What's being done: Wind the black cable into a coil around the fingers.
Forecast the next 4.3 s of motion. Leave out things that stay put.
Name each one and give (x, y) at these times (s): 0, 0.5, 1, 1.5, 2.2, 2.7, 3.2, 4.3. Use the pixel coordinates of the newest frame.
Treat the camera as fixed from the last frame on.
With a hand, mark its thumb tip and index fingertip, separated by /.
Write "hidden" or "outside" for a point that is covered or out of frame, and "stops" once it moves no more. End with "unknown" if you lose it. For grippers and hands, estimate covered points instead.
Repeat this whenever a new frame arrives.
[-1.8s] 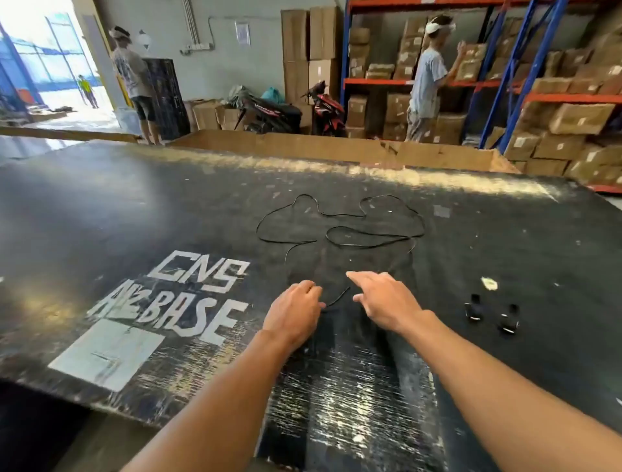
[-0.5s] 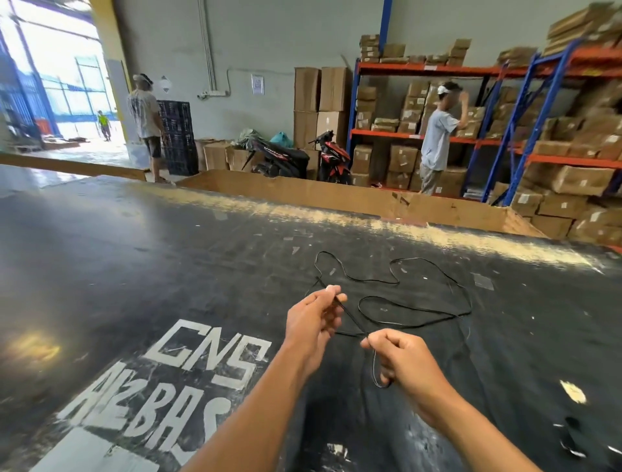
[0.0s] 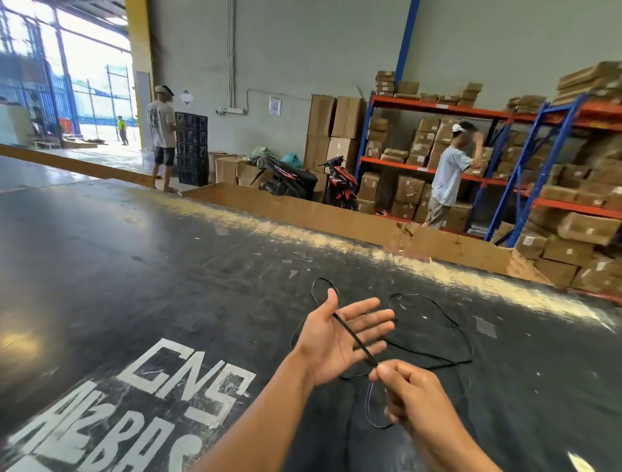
black cable: (389, 341) (391, 340) (406, 341) (404, 345) (391, 348) (356, 325) (343, 328) (317, 248)
left hand: (333, 289)/(375, 305) (342, 285)/(378, 304) (352, 278)/(380, 276) (340, 261)/(373, 259) (342, 311)/(377, 325) (282, 239)/(309, 231) (309, 230)/(348, 224) (284, 193)/(315, 193)
right hand: (375, 367)/(369, 385) (386, 353)/(379, 367) (385, 355)/(380, 375) (388, 378)/(390, 396) (384, 275)/(395, 292) (361, 360)/(352, 385) (354, 367)/(355, 385) (350, 325)/(338, 346)

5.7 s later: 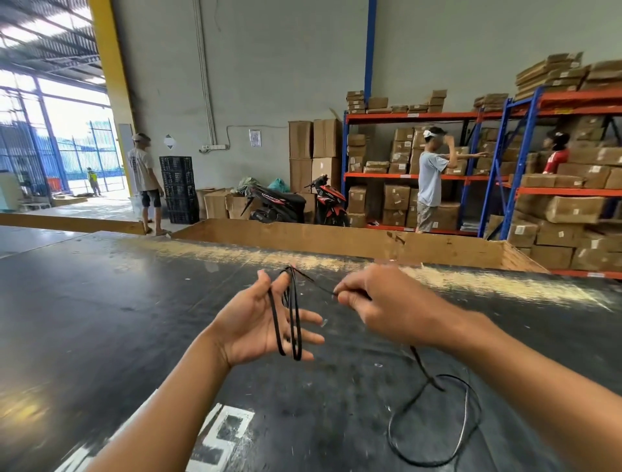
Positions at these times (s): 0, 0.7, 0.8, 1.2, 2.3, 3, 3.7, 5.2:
black cable: (294, 321) (303, 313) (306, 330) (334, 371) (300, 286) (336, 343) (341, 354) (308, 302)
left hand: (267, 269)/(298, 266) (282, 248)/(328, 244) (289, 260)/(336, 259) (324, 301)/(364, 313) (271, 237)/(309, 235) (328, 279)/(373, 286) (327, 296)/(363, 305) (291, 244)/(338, 243)
right hand: (337, 293)/(331, 302) (334, 378)/(335, 396) (346, 358)/(343, 369) (350, 287)/(364, 298) (315, 394)/(312, 418) (361, 293)/(358, 303) (357, 271)/(369, 275) (329, 336)/(325, 352)

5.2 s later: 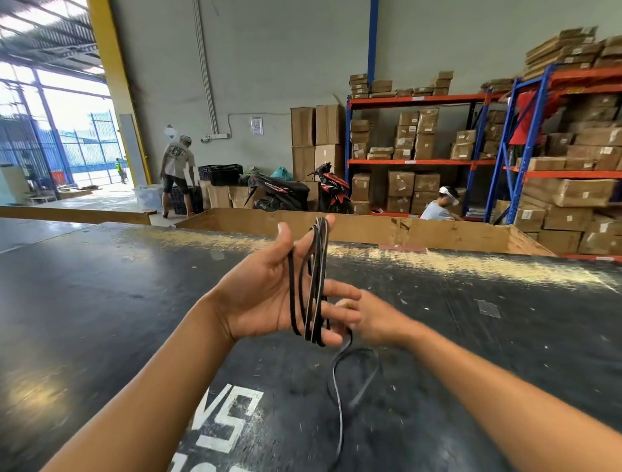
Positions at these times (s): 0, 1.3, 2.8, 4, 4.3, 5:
black cable: (314, 284) (293, 295) (317, 340) (320, 275) (338, 310) (345, 322)
left hand: (296, 226)/(342, 224) (274, 247)/(313, 251) (312, 276)/(350, 287) (300, 219)/(347, 217) (330, 243)/(381, 246) (332, 263)/(371, 269)
right hand: (335, 317)/(331, 333) (328, 242)/(330, 255) (346, 235)/(342, 248) (326, 368)/(329, 393) (362, 299)/(362, 312) (371, 228)/(365, 237)

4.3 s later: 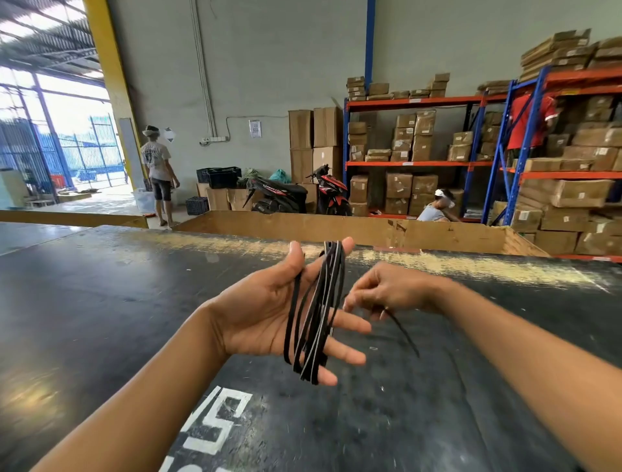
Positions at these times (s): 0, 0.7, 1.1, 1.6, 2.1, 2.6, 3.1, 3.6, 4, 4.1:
black cable: (319, 311) (326, 323) (316, 283) (320, 273) (318, 268) (321, 263) (328, 271) (335, 279) (341, 304) (346, 312)
left hand: (307, 245)/(359, 248) (313, 265)/(352, 270) (289, 241)/(336, 259) (290, 232)/(339, 244) (288, 228)/(328, 239) (297, 226)/(332, 234) (300, 229)/(338, 241) (316, 226)/(335, 255) (344, 274)/(299, 285) (345, 284)/(312, 262)
right hand: (346, 300)/(346, 313) (353, 230)/(347, 239) (324, 255)/(325, 258) (330, 265)/(323, 263) (332, 272)/(325, 261) (305, 267)/(320, 284) (319, 273)/(335, 297) (340, 273)/(347, 293) (355, 290)/(362, 302) (365, 297)/(367, 308)

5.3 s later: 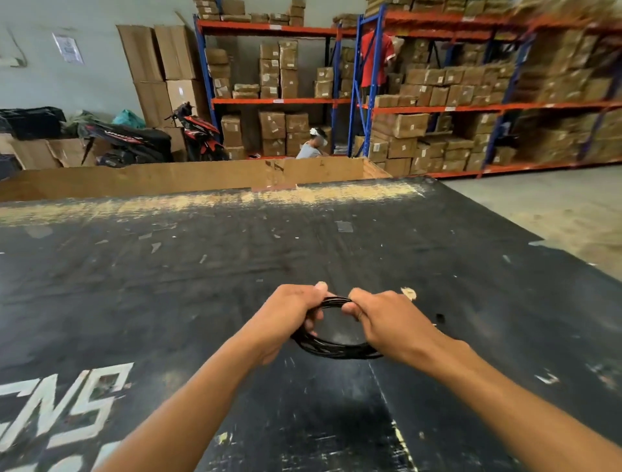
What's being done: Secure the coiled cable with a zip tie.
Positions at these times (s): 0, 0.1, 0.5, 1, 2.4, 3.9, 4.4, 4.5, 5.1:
black cable: (335, 329) (351, 339) (389, 368) (390, 375) (363, 317) (378, 322) (376, 324) (376, 323) (386, 325)
black strap tie with white tab: hidden hidden (414, 324) (414, 324) (372, 302) (381, 288) (384, 290) (386, 291) (395, 294)
left hand: (328, 285)/(340, 303) (347, 308)/(356, 315) (383, 338)/(397, 338) (380, 338)/(397, 341) (349, 287)/(356, 290) (367, 292)/(373, 294) (369, 290)/(377, 296) (372, 294)/(379, 298) (378, 292)/(369, 283)
right hand: (342, 304)/(360, 315) (354, 313)/(374, 322) (396, 344)/(413, 363) (396, 345)/(401, 361) (378, 310)/(375, 309) (388, 292)/(379, 292) (387, 296)/(382, 292) (387, 299)/(386, 294) (389, 292)/(393, 301)

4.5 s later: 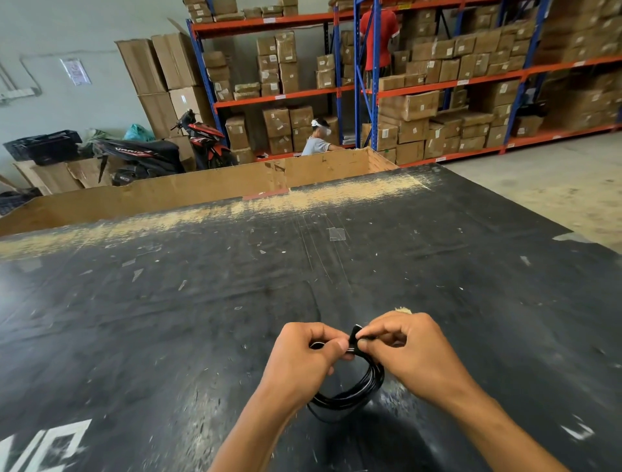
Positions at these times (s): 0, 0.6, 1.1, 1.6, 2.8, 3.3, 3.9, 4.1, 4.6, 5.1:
black cable: (346, 377) (358, 380) (365, 380) (378, 369) (350, 339) (357, 366) (366, 360) (366, 362) (369, 364) (375, 364)
black strap tie with white tab: (356, 337) (367, 340) (372, 337) (388, 325) (354, 380) (360, 413) (375, 403) (375, 404) (378, 407) (388, 409)
left hand: (342, 338)/(351, 343) (348, 337)/(335, 327) (339, 319)/(340, 332) (349, 323)/(361, 328) (313, 327)/(342, 358) (323, 322)/(326, 350) (355, 311)/(368, 346) (353, 310)/(362, 344) (359, 315)/(366, 344) (362, 313)/(367, 344)
right hand: (360, 343)/(357, 339) (363, 335)/(368, 346) (370, 317)/(392, 349) (382, 299)/(406, 338) (362, 313)/(381, 338) (369, 331)/(376, 361) (383, 335)/(377, 349) (386, 326)/(378, 345) (387, 342)/(385, 354) (393, 326)/(393, 351)

